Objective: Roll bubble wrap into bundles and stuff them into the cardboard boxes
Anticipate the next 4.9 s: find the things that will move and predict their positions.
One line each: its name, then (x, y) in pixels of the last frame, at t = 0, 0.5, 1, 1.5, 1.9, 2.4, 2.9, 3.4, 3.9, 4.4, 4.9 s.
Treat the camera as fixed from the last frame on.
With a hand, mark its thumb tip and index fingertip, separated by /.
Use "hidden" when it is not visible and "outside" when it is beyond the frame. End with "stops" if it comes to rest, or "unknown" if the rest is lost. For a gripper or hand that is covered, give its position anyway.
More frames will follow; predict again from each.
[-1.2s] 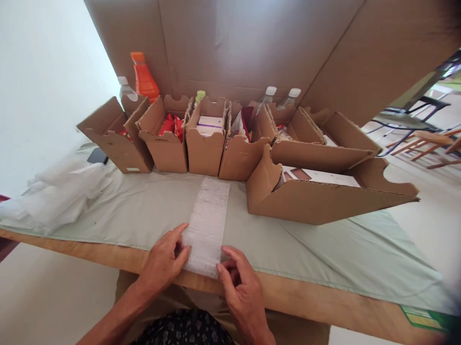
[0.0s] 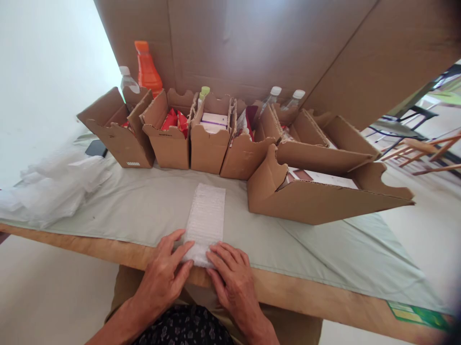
long bubble wrap strip: (205, 226) (204, 231) (203, 238) (202, 249) (195, 255) (219, 266) (420, 137) (302, 162) (297, 158) (289, 164) hidden
left hand: (186, 259)/(194, 245) (189, 252)/(194, 238) (189, 252)/(196, 241) (188, 251)/(194, 239) (187, 264)/(191, 248) (216, 272)/(222, 245) (236, 221)/(239, 217) (233, 224)/(238, 224) stops
right hand: (216, 267)/(206, 256) (220, 268)/(210, 254) (221, 266)/(214, 252) (216, 270)/(212, 252) (216, 270)/(211, 257) (249, 293)/(232, 264) (406, 160)/(389, 158) (306, 168)/(308, 171) (296, 162)/(296, 168) (287, 167)/(291, 172) (277, 169)/(281, 169)

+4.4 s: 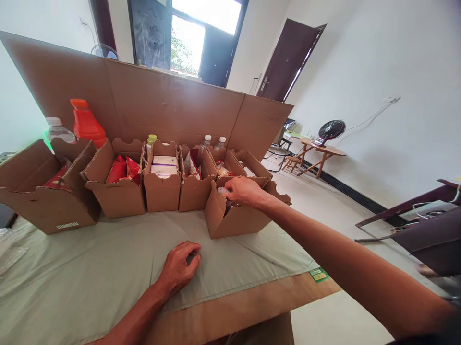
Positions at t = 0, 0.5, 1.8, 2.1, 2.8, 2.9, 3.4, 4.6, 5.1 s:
cardboard bin holding a white carton: (239, 214) (239, 214) (241, 244) (258, 238) (284, 228) (285, 224) (279, 192) (264, 178) (264, 178)
cardboard bin holding a white carton: (250, 167) (250, 167) (250, 167) (250, 167) (250, 167) (250, 167) (250, 167) (279, 206) (292, 261)
long bubble wrap strip: (223, 195) hidden (201, 239) (201, 239) hidden hidden hidden hidden hidden
left hand: (197, 256)/(201, 255) (196, 257)/(202, 255) (217, 279)/(201, 248) (254, 305)/(225, 252) (215, 245)/(216, 235) (211, 238)/(210, 231) (212, 239)/(209, 231) (213, 238)/(211, 231) (203, 253)/(202, 245)
right hand: (224, 194)/(227, 198) (218, 197)/(221, 196) (280, 255)/(273, 230) (304, 238)/(289, 219) (294, 254)/(290, 240) (294, 245)/(291, 235) (293, 207)/(289, 196) (282, 221)/(271, 220) (399, 315)/(394, 309)

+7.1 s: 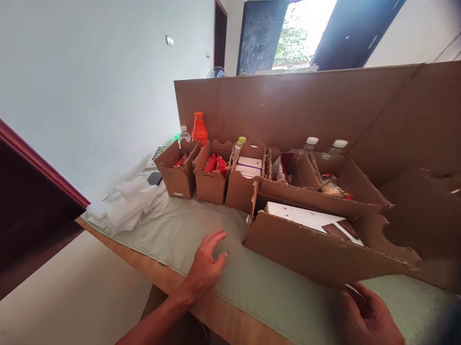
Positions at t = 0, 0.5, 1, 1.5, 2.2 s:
short bubble wrap sheet: hidden (129, 193) (167, 218) (238, 307) (210, 266)
left hand: (223, 251)/(226, 233) (150, 198)/(154, 192) (159, 217)/(161, 211) (216, 260)/(215, 257) (205, 258)/(213, 250)

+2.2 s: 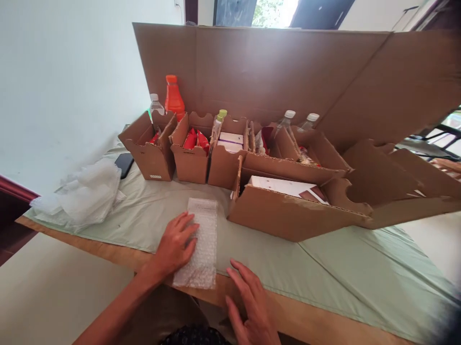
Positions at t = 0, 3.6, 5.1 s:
short bubble wrap sheet: (199, 243) (99, 187) (99, 187)
long bubble wrap strip: hidden (176, 210) (275, 307)
left hand: (193, 237)/(200, 228) (177, 213)/(178, 196) (200, 257)/(189, 230)
right hand: (237, 295)/(227, 273) (212, 292)/(206, 278) unknown

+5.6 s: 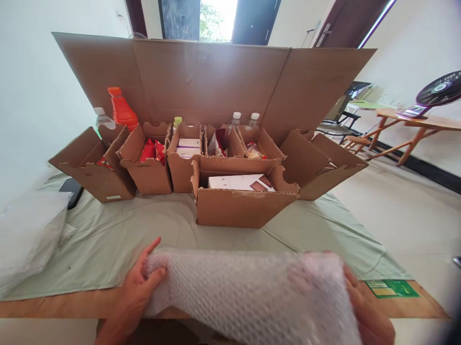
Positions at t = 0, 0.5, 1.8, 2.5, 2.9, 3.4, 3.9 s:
long bubble wrap strip: (249, 289) (230, 264) (230, 264) (223, 263) (222, 265) (208, 285) (177, 284)
left hand: (167, 263)/(160, 242) (165, 247)/(160, 228) (169, 248)/(173, 240) (190, 272)/(197, 260) (159, 267)/(151, 256) (145, 239)/(144, 233) (159, 320)/(173, 287)

